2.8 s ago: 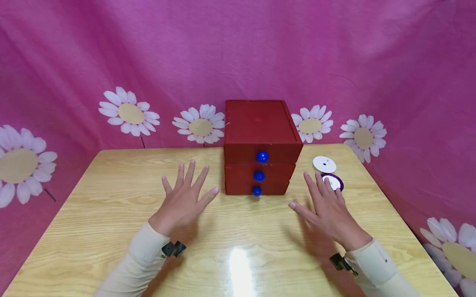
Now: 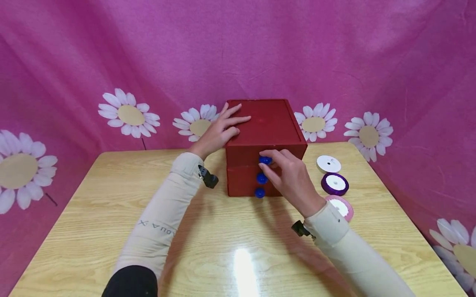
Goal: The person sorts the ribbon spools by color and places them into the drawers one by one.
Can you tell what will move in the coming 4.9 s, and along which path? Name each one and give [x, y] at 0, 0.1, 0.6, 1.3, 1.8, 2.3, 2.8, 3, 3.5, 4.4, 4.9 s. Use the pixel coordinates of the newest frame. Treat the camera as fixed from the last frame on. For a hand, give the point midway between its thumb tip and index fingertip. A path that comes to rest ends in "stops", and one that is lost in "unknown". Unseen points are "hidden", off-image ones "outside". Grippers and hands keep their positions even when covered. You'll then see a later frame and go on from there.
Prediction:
red top drawer with blue knob: [266, 156] [266, 156] [267, 155] [267, 156] [268, 159] [269, 161] [269, 164] [270, 165] [270, 166] [270, 168] [271, 171]
right hand: [262, 161] [263, 161] [264, 161] [265, 162] [266, 166] [266, 169] [266, 172] [267, 174] [269, 177] [273, 180] [274, 184]

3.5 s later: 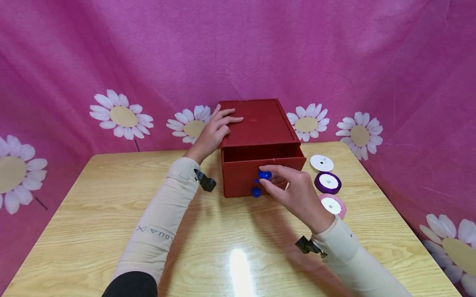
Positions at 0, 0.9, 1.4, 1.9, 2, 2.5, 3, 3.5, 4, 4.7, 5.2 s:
red top drawer with blue knob: [264, 165] [264, 167] [264, 170] [265, 172] [265, 172] [266, 175] stops
right hand: [263, 176] [266, 179] [268, 184] [268, 187] [269, 188] [270, 193] [271, 198] [272, 201] stops

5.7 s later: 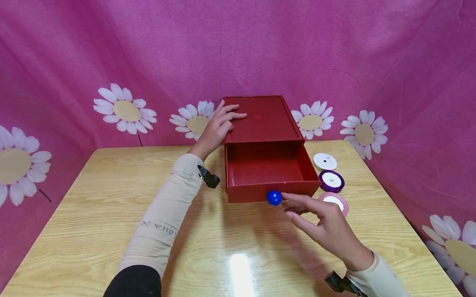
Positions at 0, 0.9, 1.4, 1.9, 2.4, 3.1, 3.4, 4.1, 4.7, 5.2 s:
pink ribbon spool: [334, 205] [334, 205] [334, 205] [334, 205] [331, 205] [332, 206] [332, 207] [329, 201] [325, 197] [331, 189]
right hand: [285, 204] [303, 207] [317, 199] [323, 199] [324, 201] [325, 201] [326, 201] [325, 200] [325, 199] [329, 191]

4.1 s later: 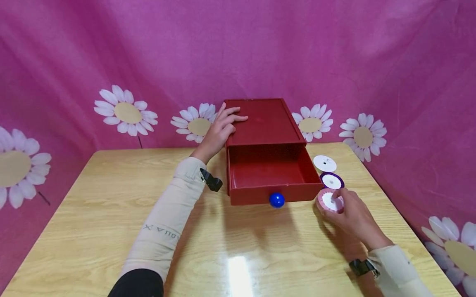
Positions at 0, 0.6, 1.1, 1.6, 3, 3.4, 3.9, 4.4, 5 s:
pink ribbon spool: [332, 202] [330, 197] [335, 189] [341, 171] [299, 149] [287, 155] [283, 159] [281, 163] [273, 167]
right hand: [326, 202] [326, 201] [330, 193] [338, 178] [300, 160] [287, 165] [284, 168] [282, 170] [276, 172]

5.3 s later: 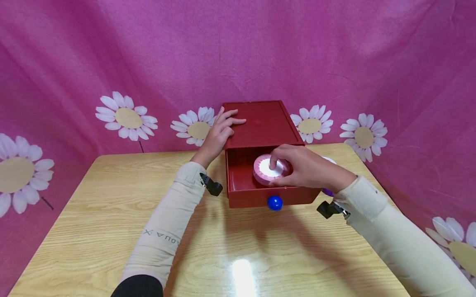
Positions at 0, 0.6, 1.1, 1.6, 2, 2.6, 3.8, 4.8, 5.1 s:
right hand: [273, 176] [270, 178] [268, 175] [275, 170] [278, 173] [279, 193] [276, 209] [275, 203] [274, 200]

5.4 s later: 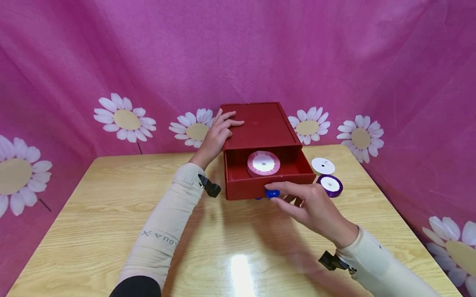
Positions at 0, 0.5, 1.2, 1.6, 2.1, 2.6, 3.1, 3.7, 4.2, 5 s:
red top drawer with blue knob: [269, 177] [267, 173] [266, 169] [266, 168] [265, 168] [265, 167] stops
right hand: [273, 194] [271, 188] [268, 181] [268, 179] [267, 177] [267, 175] [266, 173] [265, 171] stops

